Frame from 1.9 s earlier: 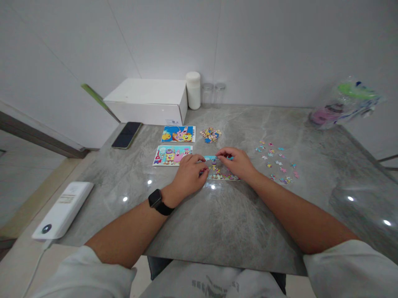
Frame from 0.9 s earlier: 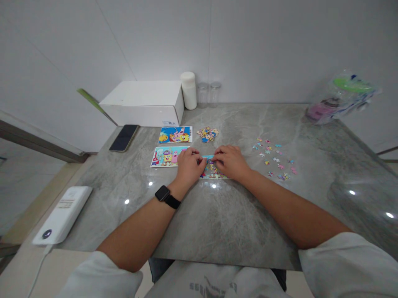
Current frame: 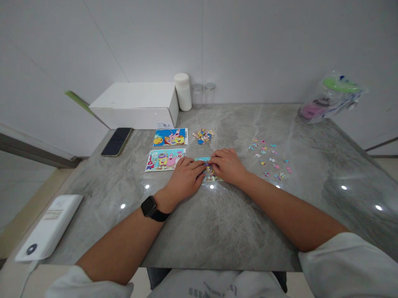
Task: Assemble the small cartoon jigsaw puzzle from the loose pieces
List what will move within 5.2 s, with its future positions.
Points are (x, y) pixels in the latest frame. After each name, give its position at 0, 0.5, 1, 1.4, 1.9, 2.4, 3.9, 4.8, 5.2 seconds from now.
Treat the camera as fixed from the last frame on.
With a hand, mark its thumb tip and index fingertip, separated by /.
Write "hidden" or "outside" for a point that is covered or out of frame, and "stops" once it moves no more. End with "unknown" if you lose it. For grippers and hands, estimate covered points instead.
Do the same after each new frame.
left hand: (204, 175)/(209, 169) (206, 177)/(209, 168) (204, 176)/(210, 168) (204, 176)/(210, 166) (199, 170)/(201, 167) (200, 171)/(202, 167) (201, 171)/(200, 170) (200, 166)/(199, 167) (202, 167)/(200, 169)

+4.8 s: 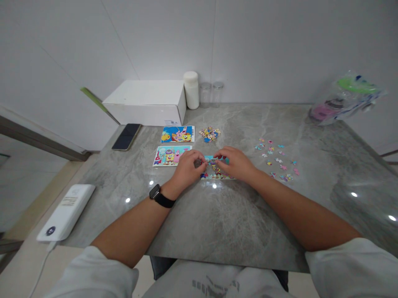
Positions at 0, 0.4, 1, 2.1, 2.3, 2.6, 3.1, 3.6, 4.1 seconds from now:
left hand: (206, 164)/(205, 165) (208, 164)/(207, 167) (210, 167)/(211, 163) (208, 170)/(213, 167) (208, 170)/(213, 168) (208, 170)/(213, 168) (206, 166)/(209, 162) stops

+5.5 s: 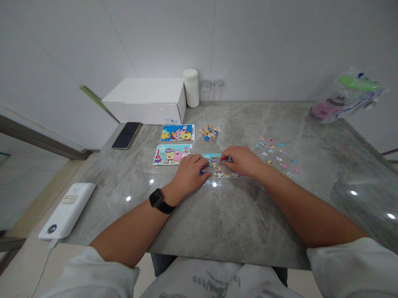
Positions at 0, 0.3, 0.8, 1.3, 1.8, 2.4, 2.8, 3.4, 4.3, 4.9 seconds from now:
left hand: (210, 174)/(209, 165) (210, 175)/(209, 165) (207, 170)/(208, 163) (210, 168)/(210, 166) (209, 168)/(209, 166) (205, 167)/(204, 164) (207, 168)/(207, 163) (209, 168)/(210, 161) stops
right hand: (225, 162)/(221, 161) (224, 165)/(221, 164) (222, 168)/(219, 166) (219, 165)/(214, 165) (219, 165)/(214, 166) (220, 159)/(216, 159) (215, 163)/(213, 164) (214, 163)/(214, 167) (217, 161)/(217, 162) (217, 163)/(214, 163)

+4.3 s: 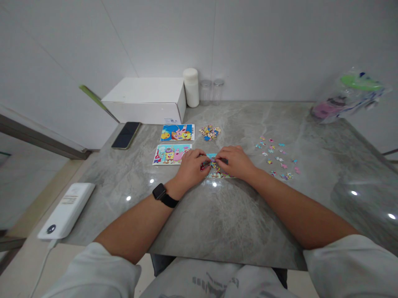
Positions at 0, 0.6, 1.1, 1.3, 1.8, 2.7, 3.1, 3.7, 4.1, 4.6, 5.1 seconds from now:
left hand: (209, 166)/(210, 162) (210, 166)/(213, 163) (210, 166)/(215, 163) (211, 165)/(215, 163) (211, 166)/(213, 164) (207, 162)/(210, 157) (209, 165)/(212, 161) (208, 166)/(213, 163) (208, 166)/(212, 158) (209, 180)/(209, 155) (208, 177)/(211, 157)
right hand: (217, 161)/(217, 162) (217, 163)/(214, 163) (217, 164)/(215, 164) (217, 164)/(215, 164) (217, 164)/(215, 164) (217, 165)/(216, 165) (217, 164)/(215, 164) (222, 158)/(217, 157) (223, 157)/(218, 156) (240, 175)/(233, 160) (239, 175)/(231, 163)

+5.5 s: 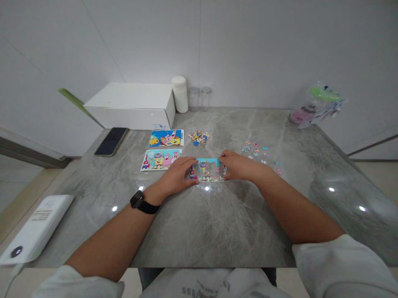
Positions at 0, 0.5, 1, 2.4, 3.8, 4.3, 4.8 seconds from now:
yellow puzzle piece: hidden hidden hidden (254, 163) (198, 164) stops
left hand: (198, 183)/(200, 163) (199, 177)/(201, 163) (199, 172)/(200, 172) (199, 171)/(190, 182) (196, 165)/(194, 169) (198, 167)/(197, 171) (197, 166)/(196, 172)
right hand: (226, 179)/(219, 167) (228, 169)/(223, 156) (277, 146)/(272, 141) (256, 166)/(253, 164) (204, 167)/(201, 163) (204, 168)/(201, 166) (205, 168)/(202, 166)

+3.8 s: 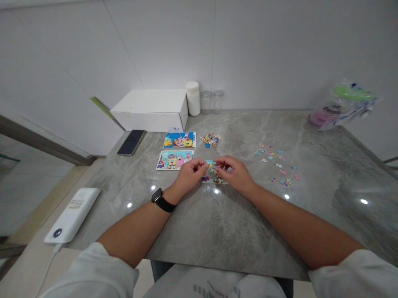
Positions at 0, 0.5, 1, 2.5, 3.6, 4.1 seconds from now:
yellow puzzle piece: (210, 166) (212, 167) (212, 167) (212, 168) (214, 173) (214, 173)
left hand: (208, 166)/(206, 170) (210, 168)/(209, 171) (209, 167)/(208, 173) (210, 169)/(208, 173) (206, 176)/(208, 172) (211, 183)/(211, 175)
right hand: (216, 169)/(213, 164) (216, 169)/(213, 168) (217, 169)/(214, 167) (218, 168)/(211, 169) (218, 173)/(213, 173) (218, 173)/(212, 174)

